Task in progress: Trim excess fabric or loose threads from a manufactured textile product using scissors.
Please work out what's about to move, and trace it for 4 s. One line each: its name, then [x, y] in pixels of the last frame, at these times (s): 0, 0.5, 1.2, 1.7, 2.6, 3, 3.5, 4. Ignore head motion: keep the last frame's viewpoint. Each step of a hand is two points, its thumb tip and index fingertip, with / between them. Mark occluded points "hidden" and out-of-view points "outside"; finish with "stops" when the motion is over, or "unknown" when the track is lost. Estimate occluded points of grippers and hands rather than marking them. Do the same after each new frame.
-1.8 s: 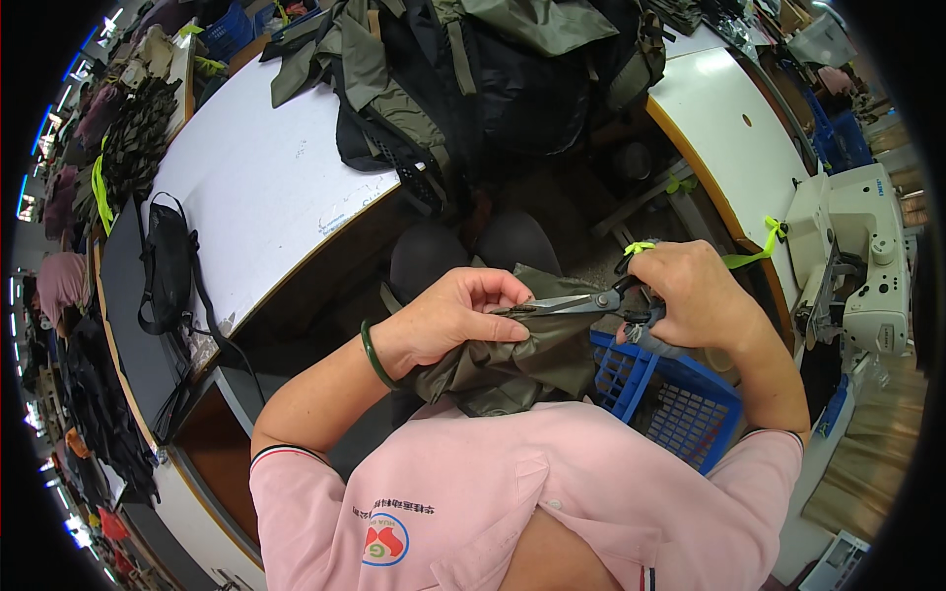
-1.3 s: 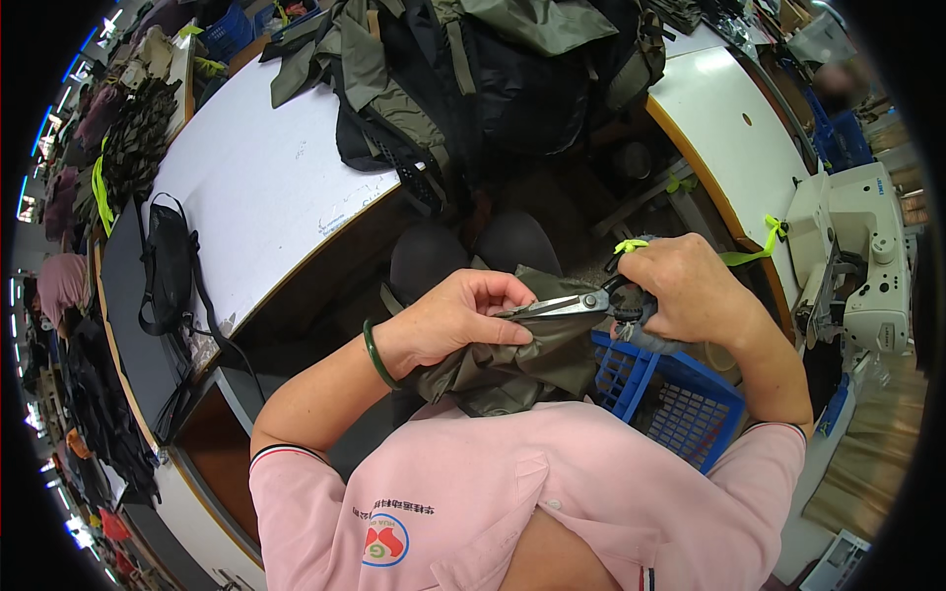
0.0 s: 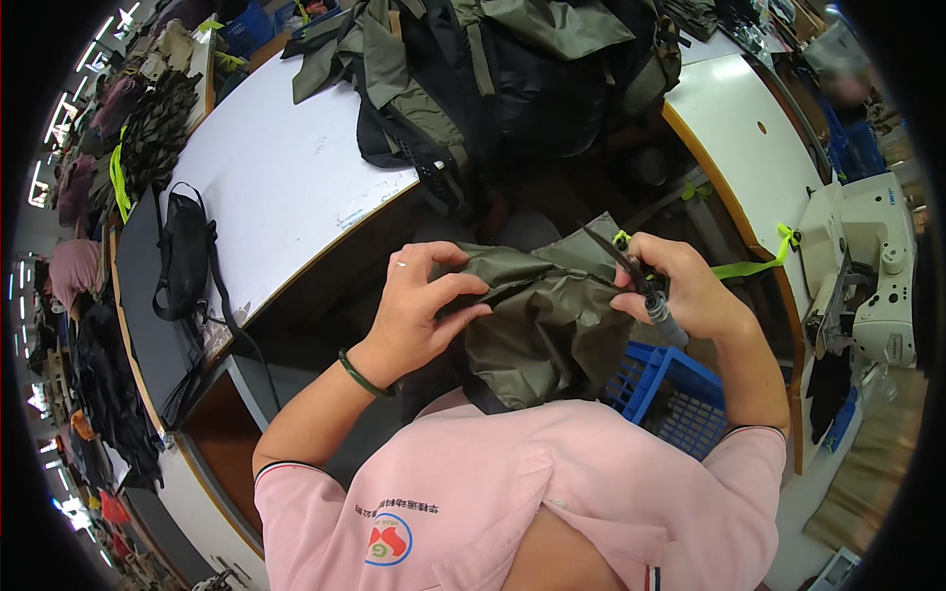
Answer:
large metal scissors with neon ribbon: [630, 267] [647, 291] [627, 312] [613, 318] [604, 294] [599, 297] [583, 276] [596, 245]
olive green fabric piece: [540, 322] [544, 324] [546, 299] [540, 302] [536, 313] [535, 313] [538, 328] [538, 321]
left hand: [476, 307]/[477, 288] [484, 313]/[476, 297] [485, 346]/[497, 354] [486, 348]/[496, 357] [498, 319]/[519, 304] [499, 324]/[519, 306] [521, 325]/[530, 299] [486, 294]/[493, 304]
right hand: [619, 307]/[630, 277] [642, 310]/[643, 283] [648, 315]/[662, 291] [642, 310]/[660, 292] [644, 301]/[646, 280] [634, 307]/[642, 284] [571, 316]/[576, 289] [579, 303]/[586, 285]

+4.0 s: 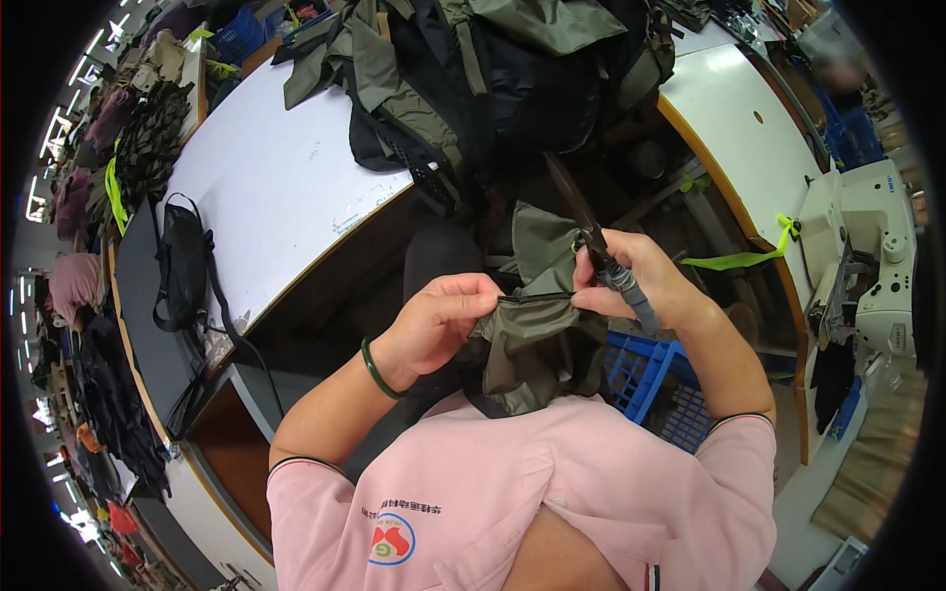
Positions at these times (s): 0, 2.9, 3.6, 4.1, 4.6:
large metal scissors with neon ribbon: [596, 244] hidden [601, 311] [611, 287] [605, 283]
left hand: [485, 296]/[492, 306] [501, 342]/[516, 347] [501, 341]/[514, 345] [510, 322]/[521, 299] [520, 319]/[529, 292]

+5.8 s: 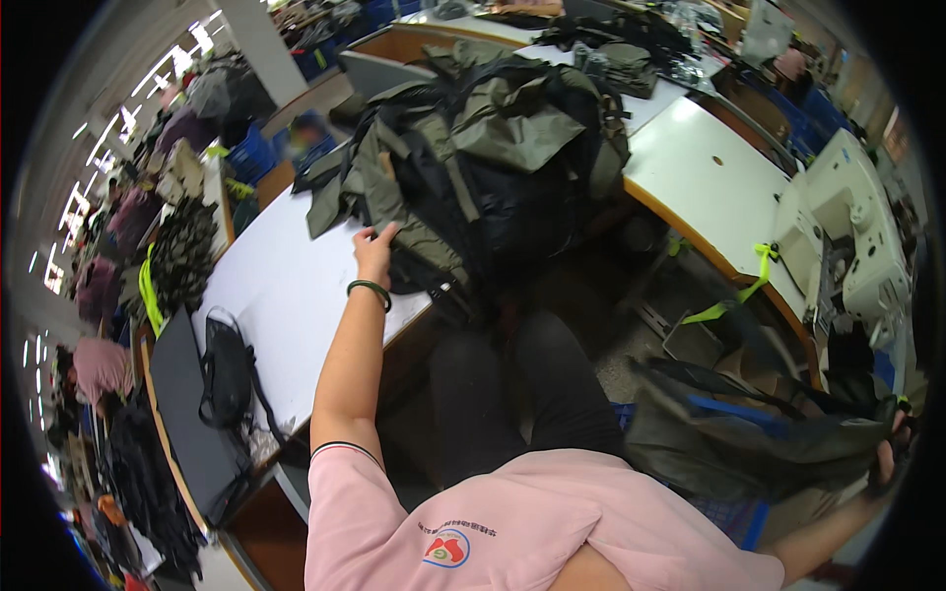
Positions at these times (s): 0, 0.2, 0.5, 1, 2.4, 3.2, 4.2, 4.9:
large metal scissors with neon ribbon: [896, 443] hidden [801, 324] [676, 222] [647, 309] [586, 339] [616, 360] [620, 370]
olive green fabric piece: [746, 440] [774, 477] [718, 456] hidden hidden hidden hidden hidden
olive green fabric piece: [514, 127] [514, 127] [514, 127] [457, 73] [542, 388] [494, 404] [502, 402] [506, 405]
left hand: [393, 225]/[374, 232] [390, 201]/[361, 199] [466, 137]/[452, 122] [304, 35]/[312, 27] [509, 373]/[514, 364] [463, 363]/[464, 355] [492, 422]/[503, 415] [498, 428]/[509, 423]
right hand: [878, 455]/[887, 425] [888, 464]/[883, 463] [772, 319]/[785, 306] [640, 247]/[653, 235] [582, 345]/[603, 321] [560, 373]/[569, 336] [632, 371]/[647, 333] [653, 364]/[656, 347]

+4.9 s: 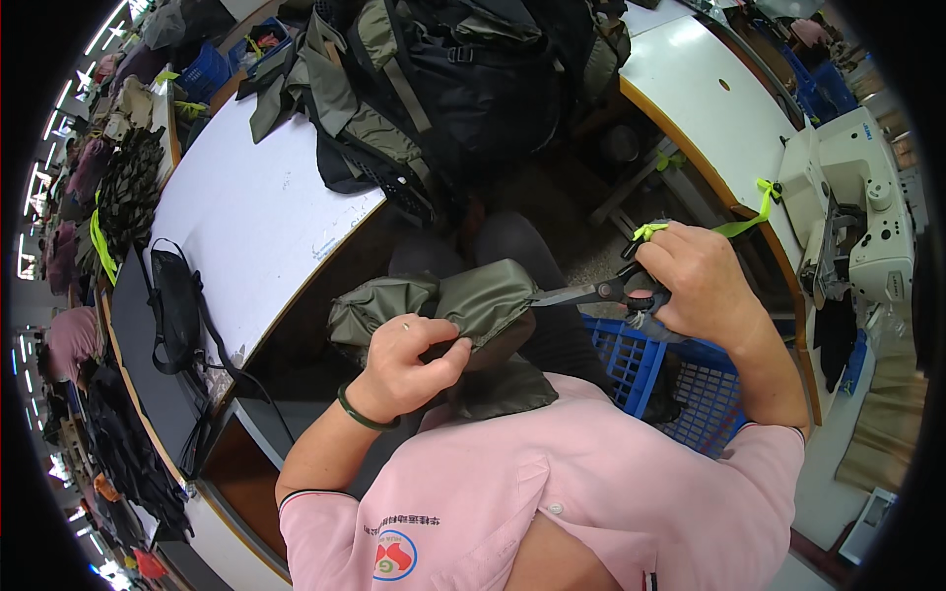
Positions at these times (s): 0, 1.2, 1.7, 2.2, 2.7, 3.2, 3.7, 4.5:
large metal scissors with neon ribbon: [606, 290] [615, 295] [587, 306] [587, 312] [580, 320] [584, 302] [562, 267] [571, 282]
olive green fabric piece: [466, 325] [470, 330] [475, 329] [466, 330] [469, 331] [485, 352] [476, 367] [476, 366]
left hand: [457, 353]/[469, 349] [459, 350]/[472, 353] [466, 356]/[463, 357] [468, 364]/[464, 362] [476, 369]/[470, 363] [487, 349]/[479, 339] [493, 353]/[491, 325] [500, 346]/[495, 320]
right hand: [646, 286]/[652, 267] [654, 289]/[661, 271] [615, 311]/[626, 276] [625, 295]/[636, 274] [623, 298]/[622, 281] [555, 340]/[568, 291] [571, 279]/[579, 250] [608, 268]/[613, 253]

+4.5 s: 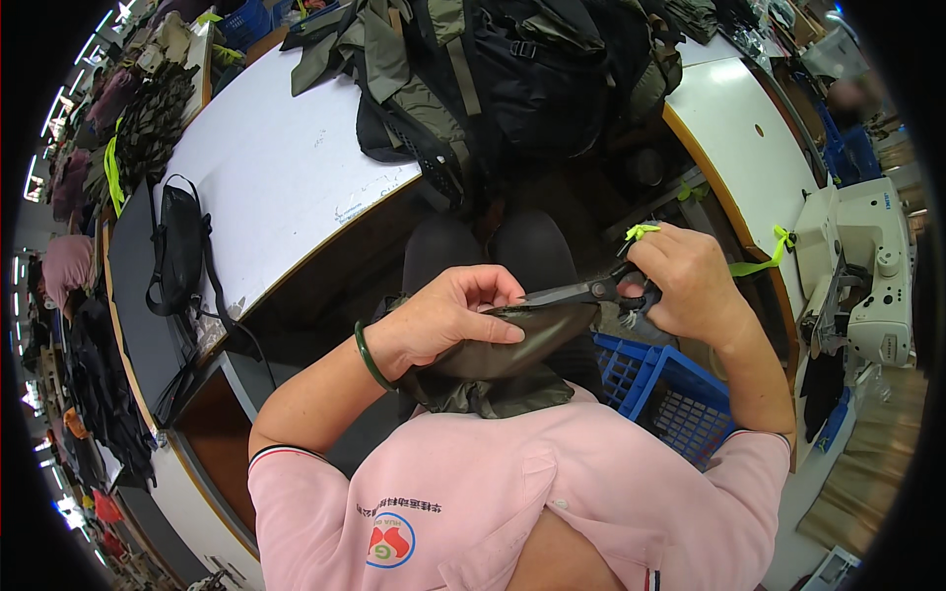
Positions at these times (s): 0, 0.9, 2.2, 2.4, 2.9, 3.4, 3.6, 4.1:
large metal scissors with neon ribbon: [599, 288] [604, 286] [637, 310] [636, 318] [605, 316] [582, 328] [576, 329] [589, 322]
olive green fabric piece: [495, 355] [495, 340] [539, 328] [545, 330] [507, 318] [504, 325] stops
left hand: [522, 339]/[521, 312] [484, 305]/[479, 290] [487, 330]/[492, 314] [495, 318]/[503, 310] [489, 335]/[486, 340] [480, 342]/[474, 350] stops
right hand: [635, 281]/[644, 268] [578, 318]/[591, 284] [629, 321]/[631, 306] [628, 328]/[631, 314] [623, 326]/[638, 300] [602, 325]/[616, 309] [596, 326]/[611, 310] [599, 337]/[617, 319]

